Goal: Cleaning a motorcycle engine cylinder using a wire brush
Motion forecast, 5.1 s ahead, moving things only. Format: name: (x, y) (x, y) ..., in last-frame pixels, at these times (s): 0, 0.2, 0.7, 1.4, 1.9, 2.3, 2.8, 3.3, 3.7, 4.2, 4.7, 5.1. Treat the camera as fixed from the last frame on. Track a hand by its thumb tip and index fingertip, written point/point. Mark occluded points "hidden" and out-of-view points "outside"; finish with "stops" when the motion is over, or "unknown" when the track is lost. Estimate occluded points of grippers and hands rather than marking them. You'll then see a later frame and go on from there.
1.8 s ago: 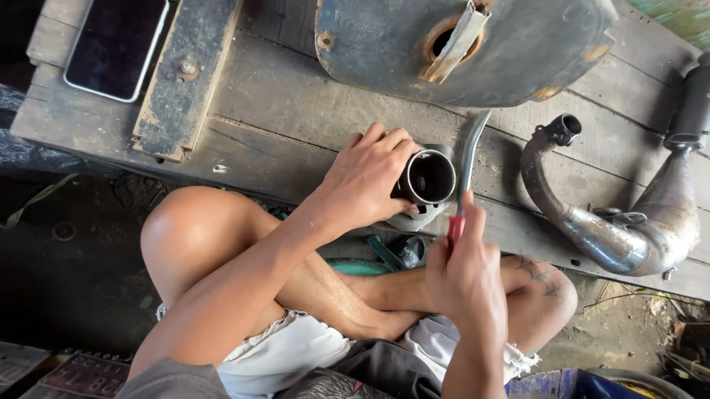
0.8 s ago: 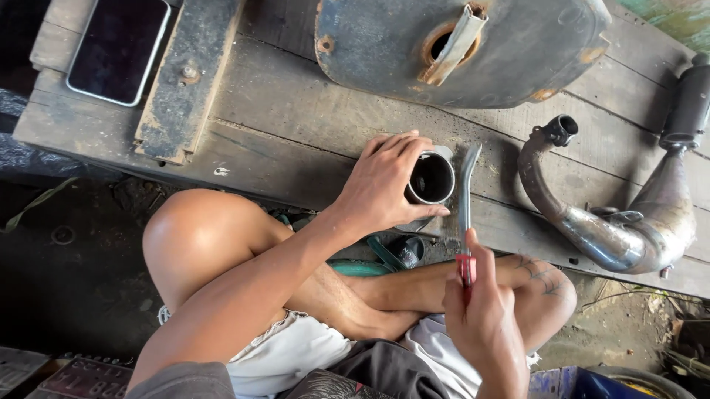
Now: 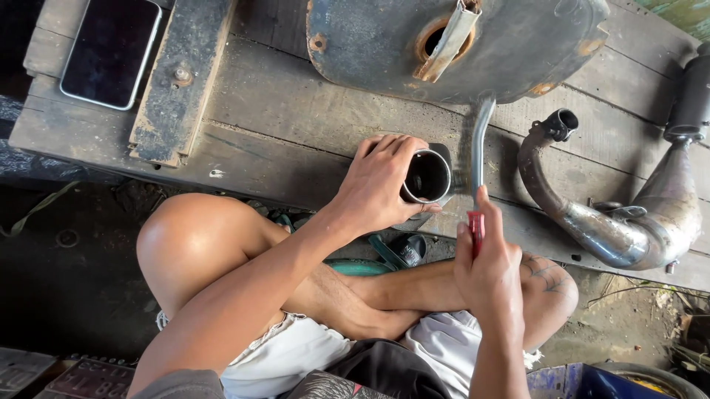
wire brush with red handle: (476, 184) (473, 225) (469, 230) (458, 216) (418, 265) (437, 248) (460, 240) (466, 232) (474, 228) (471, 225) (439, 218) (440, 219)
left hand: (436, 212)/(424, 152) (435, 212)/(424, 152) (433, 211)/(425, 154) (431, 207)/(423, 151) (431, 209)/(426, 154) (432, 209)/(428, 151) (435, 206)/(429, 150) (435, 209)/(428, 152) (433, 206)/(427, 154) (424, 207)/(426, 152) (426, 202)/(426, 148) (426, 199)/(426, 146)
right hand: (465, 233)/(480, 194) (464, 271)/(480, 230) (451, 271)/(468, 237) (417, 243)/(451, 228) (396, 301)/(423, 270) (423, 282)/(441, 248) (464, 278)/(463, 241) (451, 260)/(471, 224) (443, 258)/(480, 238) (446, 259)/(482, 237) (414, 247)/(442, 228) (414, 246)/(441, 229)

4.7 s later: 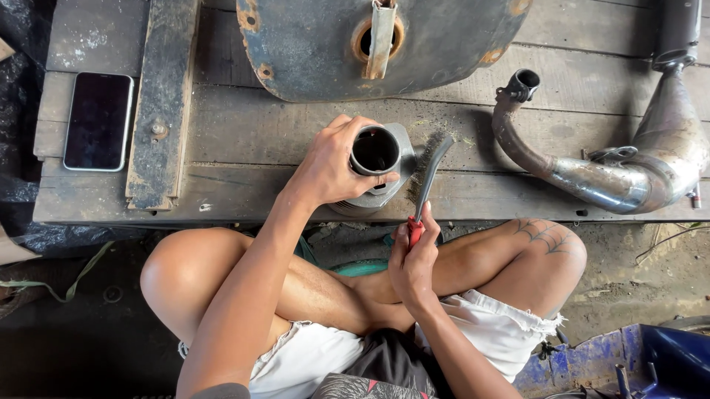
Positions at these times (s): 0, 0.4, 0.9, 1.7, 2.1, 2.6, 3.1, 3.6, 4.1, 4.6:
wire brush with red handle: (423, 196) (424, 197) (422, 202) (424, 235) (424, 238) (418, 246) (423, 224) (414, 240) (413, 251) (419, 240)
left hand: (394, 182)/(381, 132) (394, 179)/(380, 130) (395, 179)/(379, 130) (395, 177)/(375, 129) (394, 175)/(374, 130) (393, 173)/(373, 130) (396, 171)/(372, 128) stops
right hand: (405, 230)/(428, 205) (405, 229)/(428, 206) (407, 235)/(428, 211) (431, 269)/(430, 237) (428, 273)/(426, 242) (423, 275)/(421, 243) (422, 261)/(427, 231) (410, 275)/(418, 244) (413, 284)/(417, 252) (418, 271)/(423, 239)

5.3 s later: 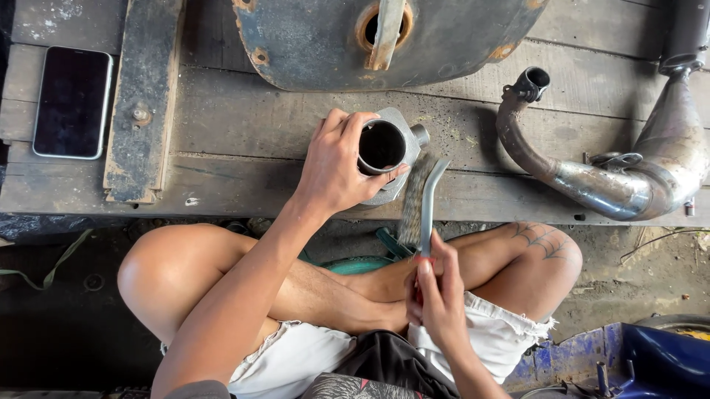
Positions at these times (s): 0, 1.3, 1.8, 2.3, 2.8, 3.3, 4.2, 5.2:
wire brush with red handle: (425, 231) (429, 212) (436, 189) (432, 190) (419, 220) (411, 248) (424, 224) (418, 239)
left hand: (401, 169)/(378, 122) (397, 169)/(374, 124) (397, 170)/(374, 124) (397, 170)/(373, 125) (401, 167)/(374, 121) (402, 167)/(375, 120) (400, 167)/(372, 121) (395, 182)/(386, 122)
right hand: (423, 262)/(426, 232) (431, 241)/(435, 211) (434, 224)/(441, 193) (428, 223)/(439, 194) (413, 252)/(421, 223) (407, 280)/(415, 247) (421, 254)/(426, 224) (416, 268)/(421, 236)

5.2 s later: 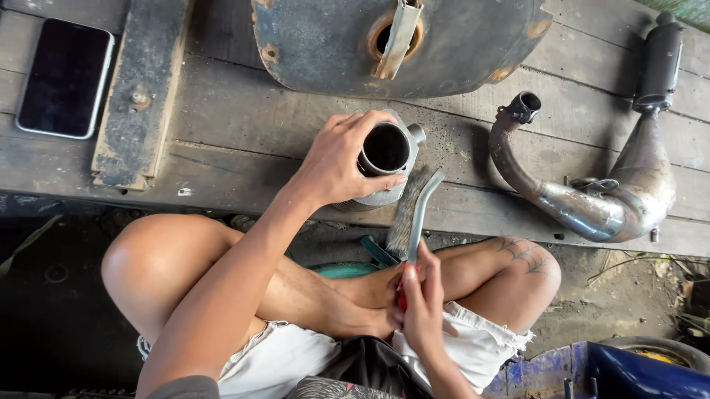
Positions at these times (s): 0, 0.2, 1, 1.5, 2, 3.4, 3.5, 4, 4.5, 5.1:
gray metal engine cylinder: (384, 153) (381, 149) (382, 146) (375, 145) (371, 145) (368, 154) (368, 153) (365, 155) stops
wire brush with red handle: (413, 239) (419, 219) (398, 257) (422, 218) (412, 215) (410, 235) (412, 225) (413, 225) (423, 239) (432, 233)
left hand: (396, 181)/(393, 122) (396, 172)/(390, 113) (400, 170)/(390, 111) (390, 175)/(373, 115) (397, 174)/(386, 117) (398, 172)/(384, 123) (397, 171)/(382, 123) (398, 165)/(375, 122) (400, 165)/(377, 123) (398, 175)/(383, 120)
right hand: (409, 268)/(415, 237) (417, 244)/(418, 218) (394, 288)/(400, 255) (423, 246)/(424, 218) (421, 225)/(419, 207) (407, 251)/(420, 218) (409, 240)/(422, 209) (407, 245)/(420, 213) (420, 258)/(431, 224) (431, 256)/(442, 217)

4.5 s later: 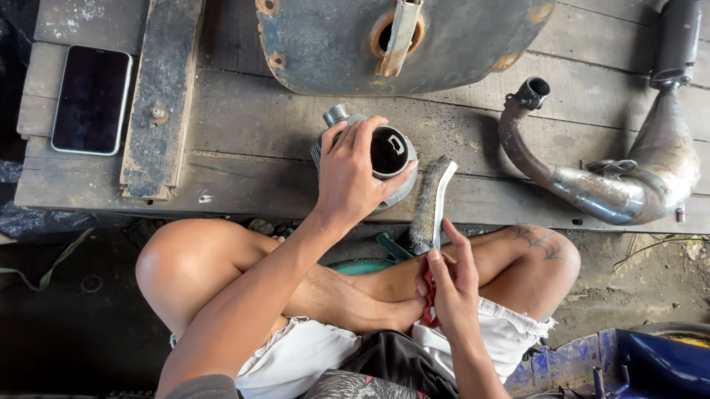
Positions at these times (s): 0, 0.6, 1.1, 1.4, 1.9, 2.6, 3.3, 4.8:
wire brush with red handle: (435, 234) (443, 228) (434, 184) (427, 221) (424, 216) (417, 234) (421, 222) (413, 243)
right hand: (432, 253)/(442, 219) (443, 251)/(453, 211) (430, 212)/(440, 169) (424, 249)/(435, 203) (416, 237)/(435, 198) (409, 257)/(428, 218) (410, 248)/(430, 206) (406, 264)/(422, 220)

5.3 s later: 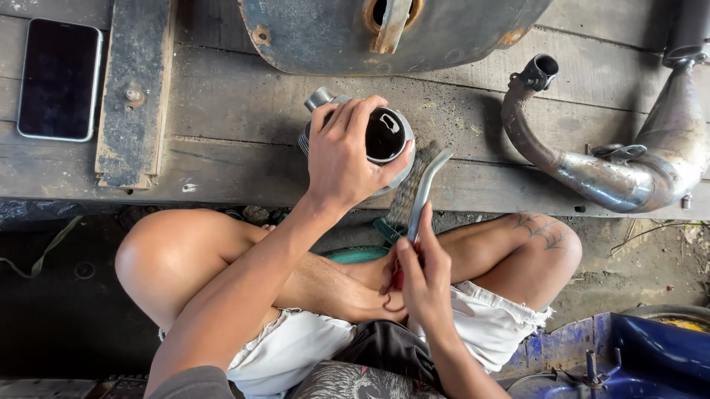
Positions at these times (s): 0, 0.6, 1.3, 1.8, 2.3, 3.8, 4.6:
gray metal engine cylinder: (368, 140) (368, 138) (369, 141) (367, 142) (371, 143) (380, 148) (374, 151)
wire brush with red handle: (413, 224) (413, 239) (419, 212) (411, 235) (414, 229) (418, 203) (418, 207)
left hand: (409, 141)/(386, 103) (409, 141)/(386, 102) (412, 143)/(388, 107) (410, 142)/(386, 106) (411, 147)/(392, 110) (414, 164)/(403, 119) (415, 164)/(398, 121)
right hand: (404, 245)/(426, 204) (404, 262)/(424, 212) (412, 239)/(432, 200) (402, 258)/(422, 216) (403, 253)/(425, 210) (419, 218)/(432, 190) (415, 224)/(430, 196)

